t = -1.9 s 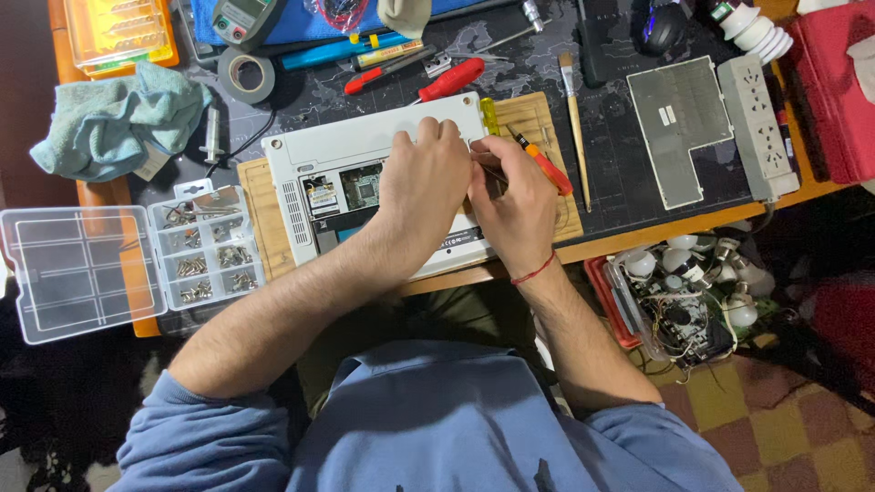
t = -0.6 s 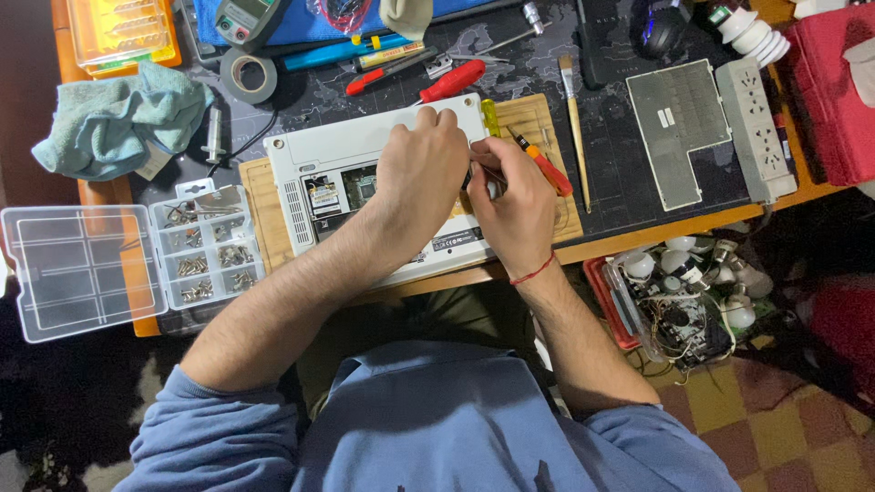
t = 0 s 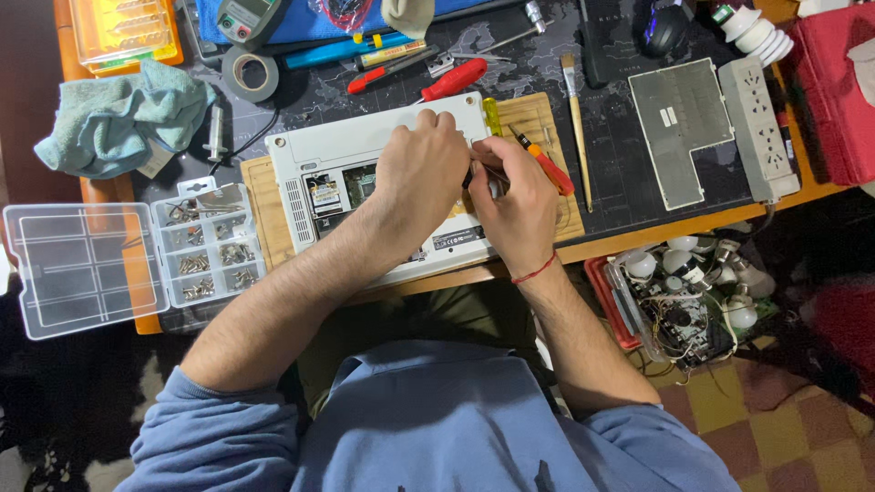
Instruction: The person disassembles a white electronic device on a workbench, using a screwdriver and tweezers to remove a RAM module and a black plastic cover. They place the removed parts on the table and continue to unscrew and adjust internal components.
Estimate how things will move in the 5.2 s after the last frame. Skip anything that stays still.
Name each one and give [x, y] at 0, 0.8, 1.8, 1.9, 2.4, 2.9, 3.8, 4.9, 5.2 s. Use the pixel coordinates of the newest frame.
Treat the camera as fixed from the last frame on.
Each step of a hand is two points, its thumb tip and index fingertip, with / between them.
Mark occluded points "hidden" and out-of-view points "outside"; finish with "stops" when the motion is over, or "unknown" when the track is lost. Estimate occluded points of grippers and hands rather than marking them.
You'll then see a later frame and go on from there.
metal tweezers: [489, 168] [489, 168] [453, 161] [454, 160] [451, 164] [456, 165] [486, 188] stops
left hand: [446, 176]/[440, 154] [440, 167]/[434, 151] [360, 163]/[369, 144] [363, 163]/[369, 145] [371, 166]/[377, 165] [393, 175]/[395, 172] [398, 165]/[403, 165] [393, 168]/[413, 163] [391, 173]/[410, 164]
right hand: [479, 164]/[476, 146] [477, 165]/[475, 148] [423, 164]/[423, 157] [425, 164]/[423, 158] [423, 166]/[423, 165] [434, 164]/[429, 162] [468, 183]/[465, 184] [464, 180]/[458, 190] [464, 182]/[461, 191]

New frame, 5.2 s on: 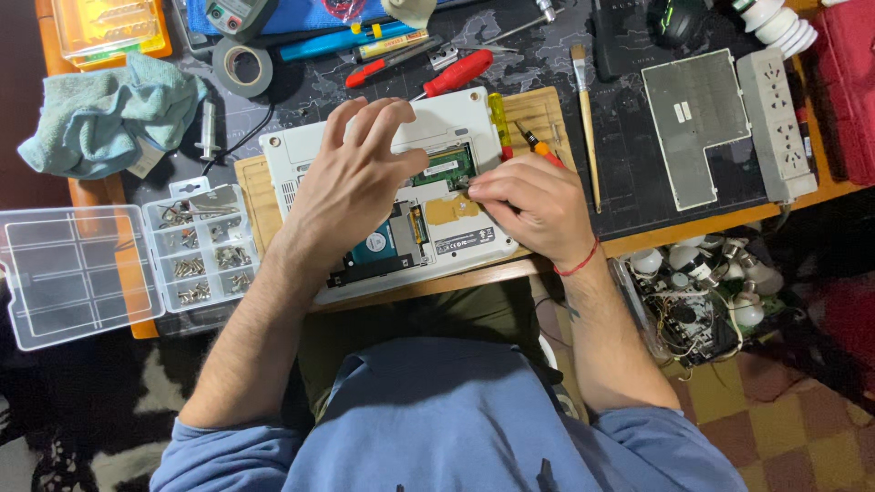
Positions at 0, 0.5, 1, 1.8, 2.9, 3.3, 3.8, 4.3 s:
right hand: [471, 188]/[468, 198] [474, 186]/[471, 195] [482, 182]/[480, 186] [466, 195]/[462, 195] [476, 191]/[470, 196] [473, 187]/[468, 192] [471, 196]/[464, 196] [466, 206]/[461, 202]

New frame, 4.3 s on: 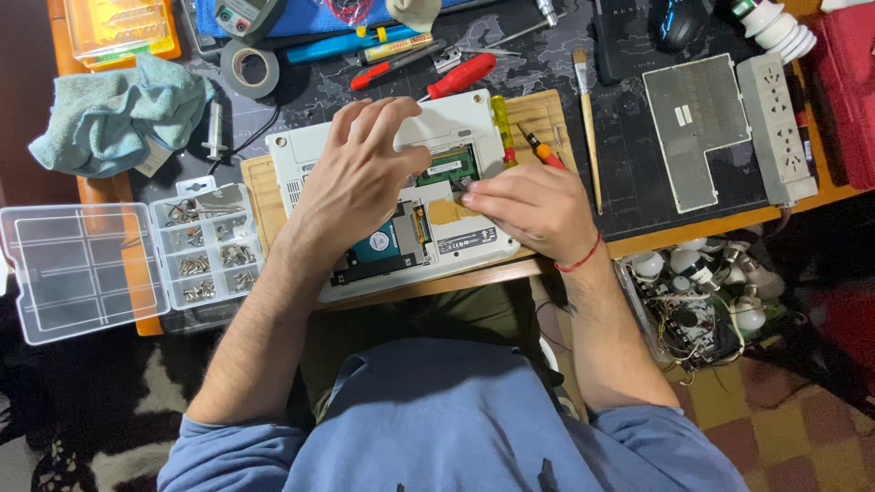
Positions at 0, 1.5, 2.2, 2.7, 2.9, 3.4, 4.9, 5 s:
metal tweezers: [489, 200] [515, 178] [502, 182] [506, 181] [512, 177] hidden hidden hidden
left hand: [397, 159]/[414, 168] [401, 168]/[413, 170] [398, 159]/[413, 166] [414, 183]/[422, 181] [414, 185]/[426, 171] [420, 217]/[432, 209] [396, 208]/[409, 205] [395, 208]/[407, 204]
right hand: [468, 205]/[464, 201] [492, 167]/[490, 164] [491, 170]/[485, 170] [488, 168]/[486, 167] [490, 169]/[492, 164] [552, 169]/[569, 175] [514, 113]/[510, 97] [505, 115]/[500, 91]

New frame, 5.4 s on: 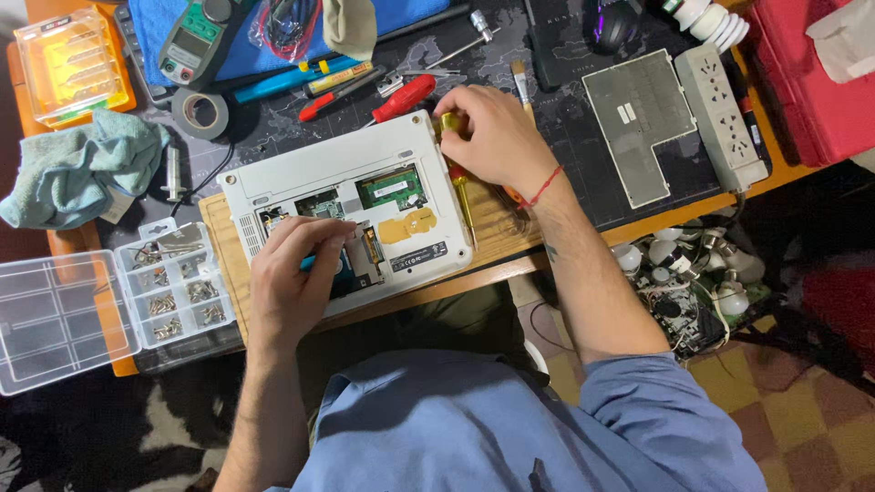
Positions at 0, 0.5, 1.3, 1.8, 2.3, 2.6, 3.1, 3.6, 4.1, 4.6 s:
yellow-handled screwdriver: [457, 164] [500, 122] [453, 183] [439, 178] [437, 186] [435, 184] [430, 191] [462, 175] [473, 162] [450, 155]
left hand: [335, 234]/[350, 233] [336, 236]/[350, 231] [367, 219]/[378, 210] [322, 180]/[334, 159] [328, 190]/[329, 167] [326, 188]/[333, 169] [329, 192]/[342, 177] [356, 201]/[359, 201] [378, 206]/[358, 201] [362, 196]/[350, 198]
right hand: [449, 132]/[441, 119] [527, 72]/[513, 48] [404, 200]/[399, 191] [385, 178]/[388, 173] [390, 176]/[391, 188] [386, 178]/[386, 191] [383, 177]/[381, 193] [409, 162]/[409, 155] [424, 156]/[433, 164] [418, 159]/[423, 162]

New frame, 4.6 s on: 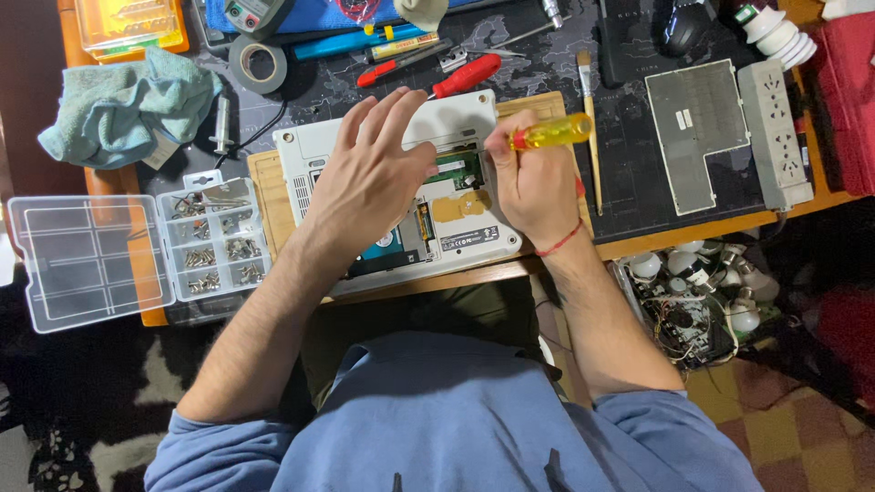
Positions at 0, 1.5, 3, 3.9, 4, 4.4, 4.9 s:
yellow-handled screwdriver: [529, 138] [475, 113] [532, 215] [508, 235] [509, 237] [505, 235] [500, 231]
left hand: [423, 170]/[411, 170] [419, 167]/[419, 171] [414, 166]/[415, 173] [417, 161]/[417, 177] [415, 163]/[416, 176] [407, 156]/[414, 176] [414, 156]/[418, 170]
right hand: [497, 138]/[493, 142] [453, 129]/[479, 131] [473, 205]/[481, 192] [457, 222]/[474, 199] [455, 224]/[474, 200] [453, 220]/[472, 200] [448, 222]/[465, 195]

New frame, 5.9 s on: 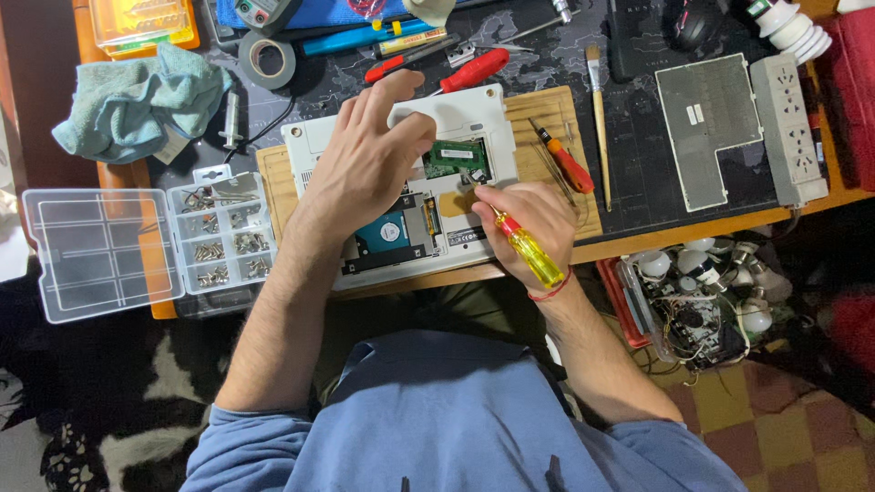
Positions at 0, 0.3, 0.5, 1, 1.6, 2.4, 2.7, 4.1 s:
yellow-handled screwdriver: [513, 231] [515, 228] [514, 226] [565, 223] [542, 149] [520, 142] stops
green RAM module: [455, 153] [460, 154] [460, 153] [455, 153] [460, 149] [500, 175] [504, 188] [707, 169]
left hand: [418, 142]/[418, 142] [414, 170]/[437, 157] [425, 163]/[432, 156] [431, 155]/[424, 158] [432, 157]/[433, 160] [470, 181]/[467, 188] [471, 191]/[468, 203] [578, 243]/[582, 237]
right hand: [477, 205]/[478, 193] [480, 203]/[482, 195] [481, 200]/[481, 193] [526, 189]/[531, 170] [539, 172]/[559, 198] [534, 193]/[531, 190] [540, 201]/[536, 196] [736, 197]/[739, 194]

